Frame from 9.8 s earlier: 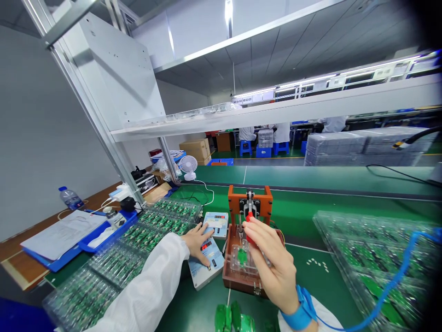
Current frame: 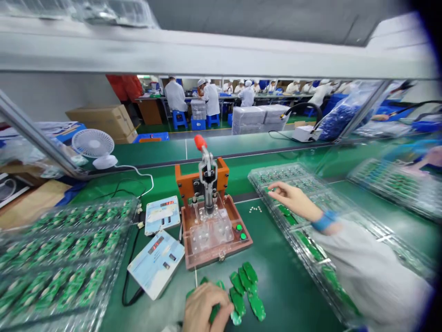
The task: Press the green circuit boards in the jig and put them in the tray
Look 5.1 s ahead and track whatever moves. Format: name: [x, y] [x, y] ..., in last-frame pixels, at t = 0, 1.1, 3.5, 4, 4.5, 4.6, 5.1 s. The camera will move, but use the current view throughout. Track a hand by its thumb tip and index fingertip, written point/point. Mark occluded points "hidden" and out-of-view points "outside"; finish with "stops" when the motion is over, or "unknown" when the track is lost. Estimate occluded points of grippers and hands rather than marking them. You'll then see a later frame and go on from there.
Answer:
red-handled jig lever: [200, 143] [200, 143] [229, 211] [218, 208] [218, 213] stops
green circuit board: hidden [193, 307] [202, 241] stops
green circuit board: hidden [252, 274] [219, 236] stops
left hand: [228, 299]/[225, 308] [194, 322]/[195, 309] unknown
right hand: [267, 193]/[268, 192] [254, 286]/[249, 274] [224, 224]/[207, 213] [221, 233]/[212, 227] [224, 234]/[218, 221] stops

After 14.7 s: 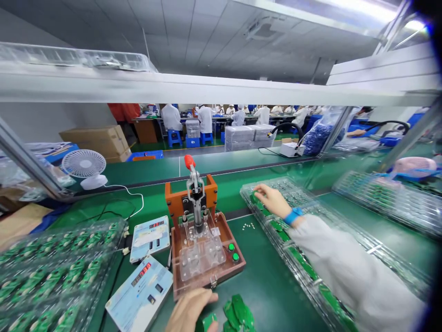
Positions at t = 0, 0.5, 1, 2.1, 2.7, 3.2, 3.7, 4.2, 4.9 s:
green circuit board: hidden hidden hidden outside outside [176, 327] [195, 263] stops
green circuit board: hidden hidden hidden [246, 309] [219, 257] [212, 254] stops
right hand: [255, 195]/[252, 194] [248, 185]/[249, 183] [247, 175]/[249, 176] [242, 325]/[234, 308] [219, 265]/[215, 252] [213, 261]/[212, 255] [214, 262]/[210, 256] [215, 263]/[210, 256] [225, 241]/[222, 238]

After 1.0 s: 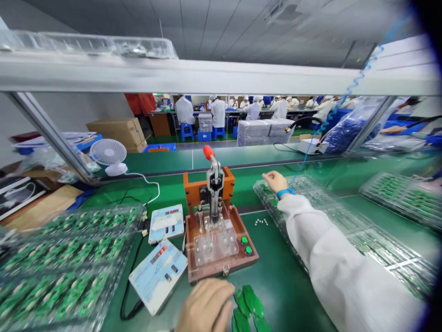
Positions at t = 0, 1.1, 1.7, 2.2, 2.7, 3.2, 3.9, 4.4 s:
green circuit board: hidden outside [190, 331] [192, 302] [208, 249] stops
green circuit board: hidden [257, 298] [233, 246] [226, 242] stops
left hand: [228, 298]/[235, 290] outside/[203, 317] [193, 330]/[199, 324] [190, 287]/[192, 290] [208, 238]/[207, 236] [208, 239]/[207, 236] [199, 265]/[202, 268] [236, 316]/[238, 306]
right hand: [262, 168]/[265, 169] [252, 311]/[245, 295] [232, 253]/[229, 240] [227, 249]/[225, 244] [227, 250]/[224, 244] [228, 251]/[223, 244] [240, 231]/[236, 228] [209, 134]/[206, 140]

